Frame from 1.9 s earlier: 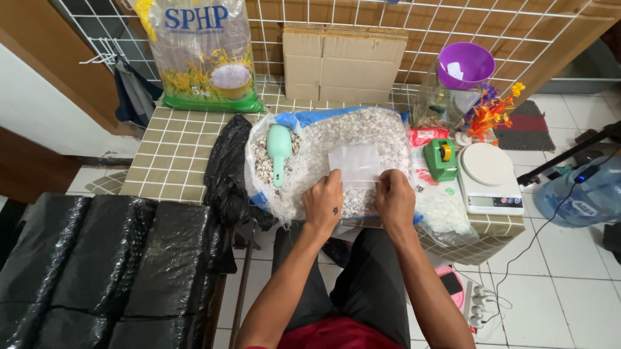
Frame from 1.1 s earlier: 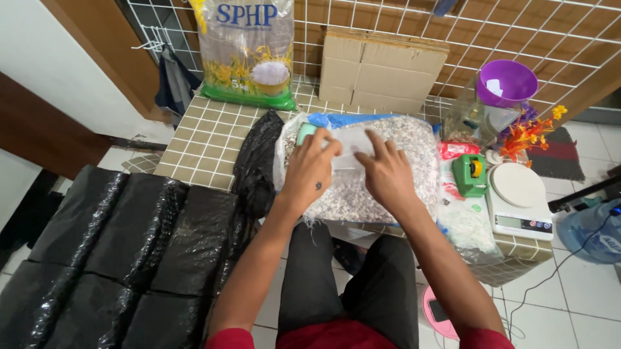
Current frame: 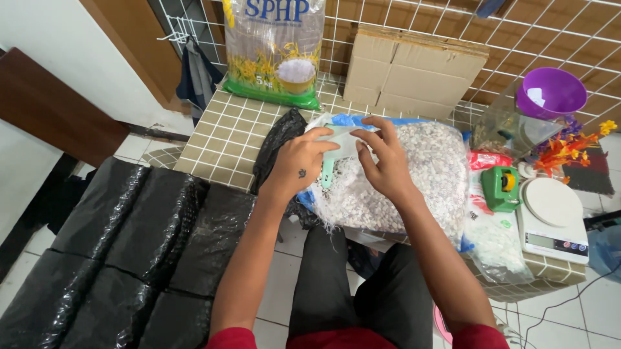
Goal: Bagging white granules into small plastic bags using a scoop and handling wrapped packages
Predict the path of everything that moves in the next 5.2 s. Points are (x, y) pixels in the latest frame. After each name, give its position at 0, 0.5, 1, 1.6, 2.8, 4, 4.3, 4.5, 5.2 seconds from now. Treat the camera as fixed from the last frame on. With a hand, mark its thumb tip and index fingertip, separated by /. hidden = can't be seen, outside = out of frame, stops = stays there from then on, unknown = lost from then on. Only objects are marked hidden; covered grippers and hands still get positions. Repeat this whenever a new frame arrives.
small clear plastic bag: (343, 142) (334, 118) (329, 110) (326, 114) (330, 119) (333, 111) (337, 110) (338, 114) (340, 122)
mint green plastic scoop: (329, 161) (330, 150) (342, 129) (358, 136) (353, 132) (336, 146) (348, 148) (350, 147) (376, 128)
left hand: (318, 149)/(339, 151) (310, 135)/(330, 124) (307, 130)/(323, 111) (308, 133)/(320, 110) (314, 137)/(324, 112) (319, 127)/(329, 109) (319, 125)/(330, 107) (321, 125)/(334, 109) (325, 131)/(340, 110)
right hand: (362, 144)/(352, 135) (324, 173)/(320, 164) (339, 143)/(339, 135) (358, 164)/(352, 143) (344, 162)/(342, 131) (337, 157)/(331, 140) (344, 145)/(344, 148) (356, 135)/(355, 152) (395, 117)/(386, 133)

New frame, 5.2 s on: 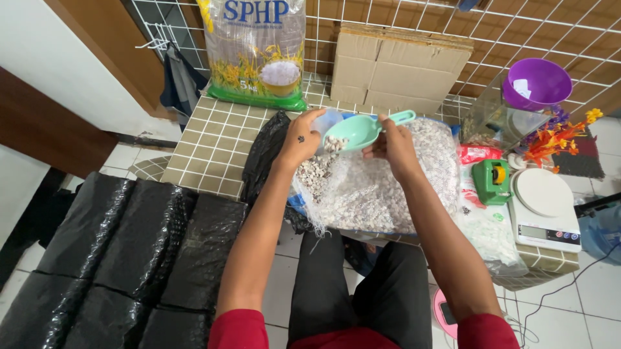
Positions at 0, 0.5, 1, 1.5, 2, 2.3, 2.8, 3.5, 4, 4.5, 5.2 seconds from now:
mint green plastic scoop: (363, 129) (351, 109) (345, 146) (330, 157) (347, 145) (363, 123) (343, 118) (324, 161) (330, 159) (365, 120) (340, 151)
right hand: (382, 116)/(374, 132) (353, 106)/(360, 111) (348, 143)/(354, 144) (335, 147)/(338, 167) (362, 132)/(358, 149) (383, 110)/(379, 129) (347, 121)/(350, 112) (331, 156)/(333, 158) (343, 144)/(342, 163) (383, 110)/(380, 131) (345, 151)/(348, 147)

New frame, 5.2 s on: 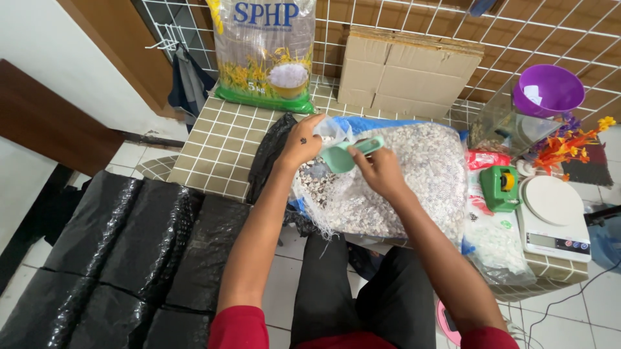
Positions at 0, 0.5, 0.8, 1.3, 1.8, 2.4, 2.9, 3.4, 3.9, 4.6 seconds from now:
small clear plastic bag: (333, 131) (340, 129) (341, 133) (337, 133) (328, 139) (333, 145) (329, 146) (326, 133) stops
mint green plastic scoop: (346, 154) (326, 160) (325, 168) (334, 163) (369, 123) (342, 129) (334, 132) (343, 151) (332, 160) (332, 163)
left hand: (316, 136)/(326, 116) (326, 129)/(337, 109) (332, 135)/(341, 113) (321, 137)/(331, 122) (321, 139)/(328, 120) (329, 138)/(338, 119) (321, 138)/(333, 127) (315, 134)/(322, 120) (319, 134)/(321, 118) (316, 135)/(322, 123)
right hand: (351, 155)/(354, 151) (323, 164)/(321, 150) (330, 167)/(330, 171) (346, 149)/(346, 167) (387, 116)/(384, 130) (342, 136)/(350, 129) (338, 140)/(341, 131) (347, 148)/(354, 151) (336, 150)/(343, 165) (345, 147)/(344, 165)

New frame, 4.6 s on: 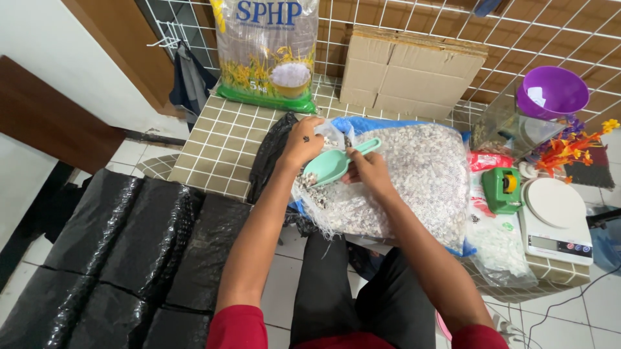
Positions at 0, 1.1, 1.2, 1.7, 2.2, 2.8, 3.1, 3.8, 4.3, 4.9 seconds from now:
mint green plastic scoop: (335, 164) (357, 150) (347, 158) (322, 165) (332, 163) (363, 120) (345, 127) (350, 148) (330, 164) (336, 162)
right hand: (348, 148)/(346, 166) (363, 144)/(370, 150) (353, 153)/(359, 156) (330, 159)/(331, 165) (348, 148)/(347, 165) (380, 112)/(377, 125) (346, 133)/(353, 130) (354, 146)/(358, 148) (333, 155)/(338, 169) (351, 148)/(350, 165)

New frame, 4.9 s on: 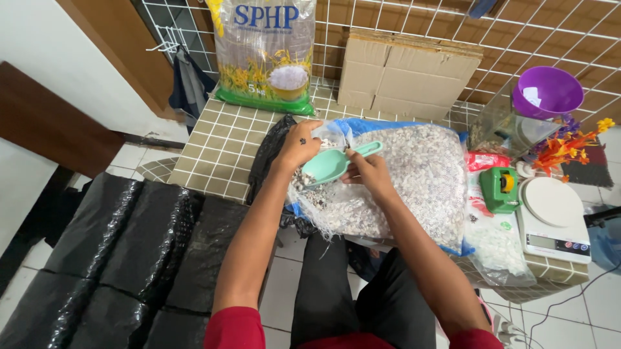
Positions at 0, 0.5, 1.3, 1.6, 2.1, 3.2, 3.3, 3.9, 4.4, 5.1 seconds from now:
mint green plastic scoop: (334, 164) (363, 125) (327, 163) (317, 167) (343, 162) (331, 166) (331, 167) (348, 156) (351, 126) (329, 170)
right hand: (349, 150)/(348, 167) (378, 116)/(377, 130) (331, 158)/(337, 163) (322, 161)/(327, 176) (358, 149)/(357, 163) (334, 155)/(343, 168) (333, 153)/(340, 168) (364, 140)/(364, 157) (361, 123)/(366, 124) (338, 158)/(341, 169)

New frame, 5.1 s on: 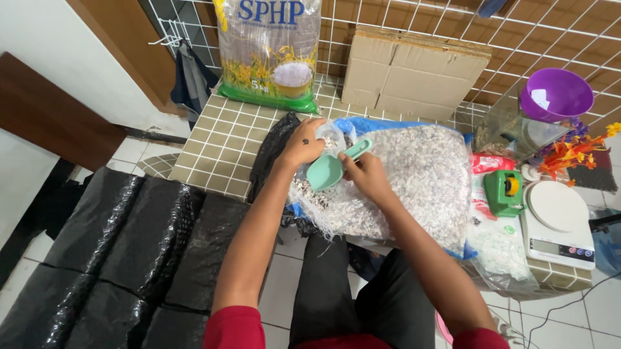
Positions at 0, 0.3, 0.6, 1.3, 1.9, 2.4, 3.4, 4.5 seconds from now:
small clear plastic bag: (330, 138) (331, 137) (329, 135) (330, 140) (359, 118) (398, 151) (570, 219) (617, 233)
mint green plastic scoop: (333, 168) (325, 168) (339, 161) (363, 131) (324, 164) stops
left hand: (322, 139)/(326, 120) (322, 138)/(326, 119) (321, 137)/(325, 119) (326, 143)/(326, 120) (352, 122)/(352, 98) (391, 154)/(399, 127) (554, 210)/(574, 200) (603, 222)/outside
right hand: (342, 155)/(345, 167) (335, 155)/(336, 166) (355, 146)/(353, 161) (366, 141)/(370, 131) (334, 185)/(322, 166) (431, 155)/(431, 151) (613, 249)/(606, 238) outside

